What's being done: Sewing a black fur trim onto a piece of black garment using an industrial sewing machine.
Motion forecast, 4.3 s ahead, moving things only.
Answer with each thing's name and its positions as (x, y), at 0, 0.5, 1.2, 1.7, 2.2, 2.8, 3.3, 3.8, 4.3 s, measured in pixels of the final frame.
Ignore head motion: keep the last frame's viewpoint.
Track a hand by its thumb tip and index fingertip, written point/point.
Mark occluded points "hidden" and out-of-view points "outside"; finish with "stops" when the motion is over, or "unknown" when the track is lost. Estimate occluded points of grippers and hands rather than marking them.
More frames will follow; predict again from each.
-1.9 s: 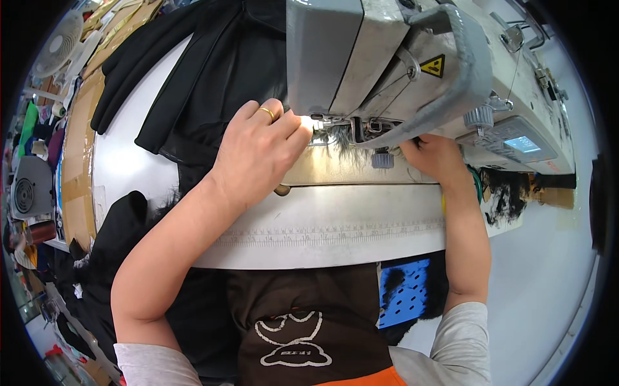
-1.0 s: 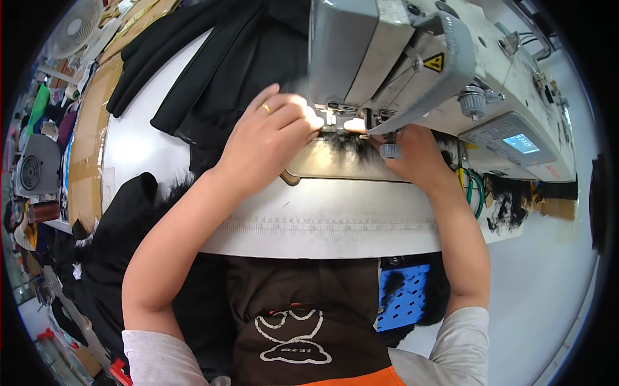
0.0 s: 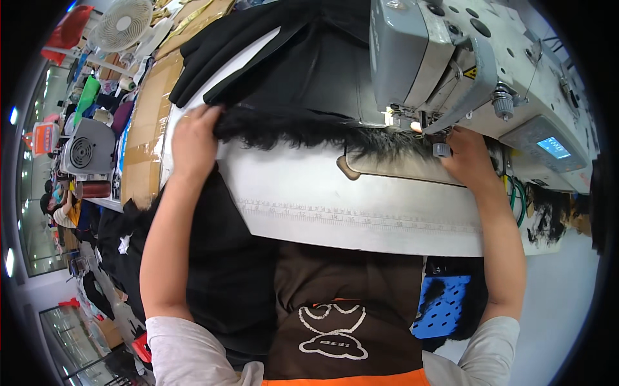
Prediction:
black garment: (300, 63) (310, 57) (323, 36) (333, 58) (284, 63) (293, 60) (311, 64) (312, 59) (310, 59)
black fur trim strip: (276, 130) (276, 157) (291, 152) (304, 162) (258, 154) (245, 149) (253, 149) stops
left hand: (207, 124)/(221, 101) (254, 147)/(252, 142) (296, 48)/(294, 30) (293, 76)/(286, 67) (354, 144)/(367, 132) (345, 151)/(365, 138) (352, 142)/(373, 128) (355, 139)/(373, 125) (355, 141)/(363, 132)
right hand: (435, 143)/(436, 135) (435, 142)/(434, 134) (453, 169)/(442, 157) (435, 163)/(436, 156) (415, 145)/(408, 137) (425, 157)/(402, 143) (439, 152)/(429, 142) (439, 146)/(432, 136) (440, 145)/(435, 135)

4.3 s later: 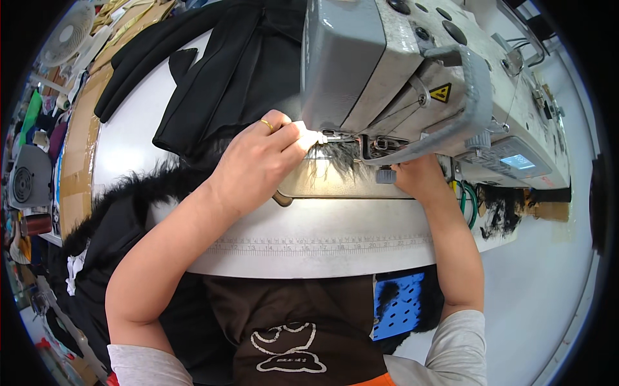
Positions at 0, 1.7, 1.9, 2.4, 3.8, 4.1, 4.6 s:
right hand: (380, 154)/(375, 144) (391, 150)/(385, 142) (395, 150)/(381, 137) (398, 151)/(404, 147) (374, 161)/(372, 155) (378, 156)/(370, 141) (383, 158)/(388, 148)

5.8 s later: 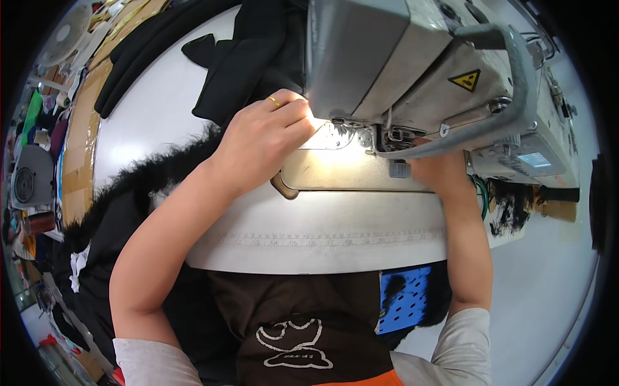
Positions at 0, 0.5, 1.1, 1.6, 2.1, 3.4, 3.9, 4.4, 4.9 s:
black garment: (261, 50) (262, 47) (271, 45) (277, 44) (280, 41) (258, 54) (266, 49) (279, 38) (288, 38)
black fur trim strip: (174, 164) (165, 168) (168, 161) (174, 162) (173, 162) (161, 172) (172, 163) stops
left hand: (293, 135)/(301, 130) (278, 145)/(292, 131) (284, 140)/(301, 126) (290, 145)/(296, 140) (286, 132)/(293, 131) (278, 164)/(293, 143) (292, 153)/(301, 142) (298, 145)/(299, 144) (297, 143)/(298, 140)
right hand: (396, 144)/(400, 134) (393, 148)/(385, 142) (408, 146)/(402, 139) (412, 148)/(416, 139) (410, 140)/(421, 136) (381, 164)/(374, 154) (394, 151)/(382, 134) (399, 153)/(408, 155) (402, 157)/(402, 148)

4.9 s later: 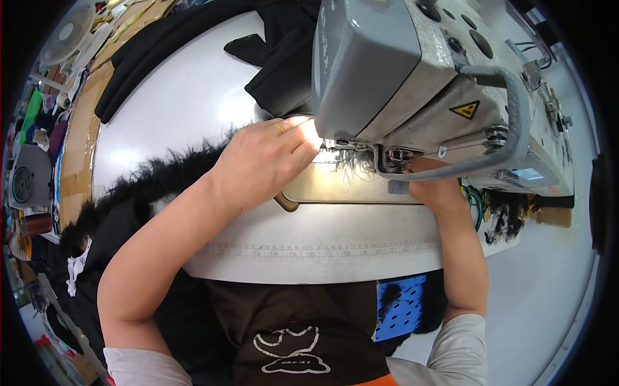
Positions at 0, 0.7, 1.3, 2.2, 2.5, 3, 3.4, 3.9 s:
black garment: (288, 50) (283, 51) (275, 60) (273, 60) (270, 58) (269, 54) (276, 52) (282, 47)
black fur trim strip: (174, 174) (158, 174) (166, 181) (166, 177) (167, 175) (174, 175) stops
left hand: (295, 156)/(296, 153) (291, 141)/(291, 130) (277, 164)/(289, 154) (278, 162)/(297, 147) (275, 165)/(292, 150) (283, 164)/(296, 149) (286, 160)/(297, 149) (287, 157)/(298, 144)
right hand: (397, 169)/(397, 160) (382, 175)/(370, 161) (390, 167)/(386, 160) (360, 182)/(351, 161) (383, 174)/(374, 163) (396, 164)/(381, 151) (393, 161)/(382, 149) (398, 165)/(400, 164)

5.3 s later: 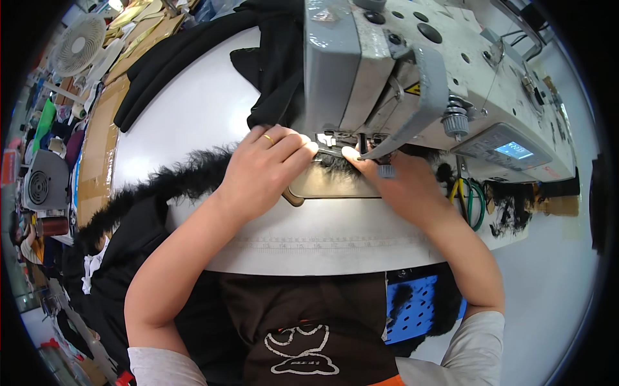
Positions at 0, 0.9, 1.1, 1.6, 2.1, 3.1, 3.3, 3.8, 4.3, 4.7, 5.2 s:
black garment: (280, 58) (284, 62) (282, 61) (286, 61) (288, 58) (279, 65) (278, 66) (279, 68) (279, 66) (279, 66) (288, 68)
left hand: (296, 163)/(308, 150) (304, 161)/(308, 156) (302, 160)/(307, 155) (304, 156)/(306, 154) (302, 151)/(306, 145) (299, 158)/(311, 148) stops
right hand: (376, 176)/(370, 158) (399, 162)/(383, 150) (397, 161)/(384, 150) (394, 157)/(384, 147) (396, 154)/(388, 147) (394, 159)/(394, 154) (396, 158)/(396, 156) (371, 167)/(376, 159) (374, 164)/(376, 155) (378, 160)/(381, 149) (390, 163)/(398, 163)

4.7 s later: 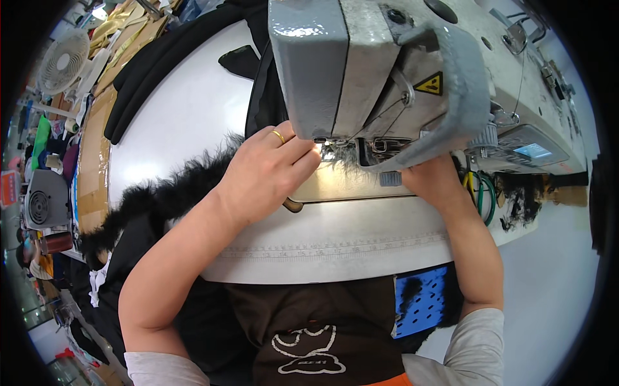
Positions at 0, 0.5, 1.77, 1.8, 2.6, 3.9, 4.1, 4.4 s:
black garment: (266, 60) (276, 61) (284, 55) (284, 55) (294, 52) (293, 49) (287, 46) (265, 23)
black fur trim strip: (186, 183) (190, 183) (180, 187) (180, 187) (186, 186) (165, 192) stops
left hand: (297, 168)/(305, 159) (298, 163)/(307, 155) (291, 160)/(301, 150) (292, 160)/(301, 150) (292, 155)/(299, 149) (283, 153)/(292, 141) (277, 155)/(295, 139) (276, 162)/(293, 147)
right hand: (381, 154)/(384, 142) (394, 156)/(402, 156) (408, 147)/(418, 136) (409, 146)/(416, 135) (423, 148)/(431, 137) (382, 156)/(381, 149) (382, 159)/(382, 155) (383, 160)/(378, 153)

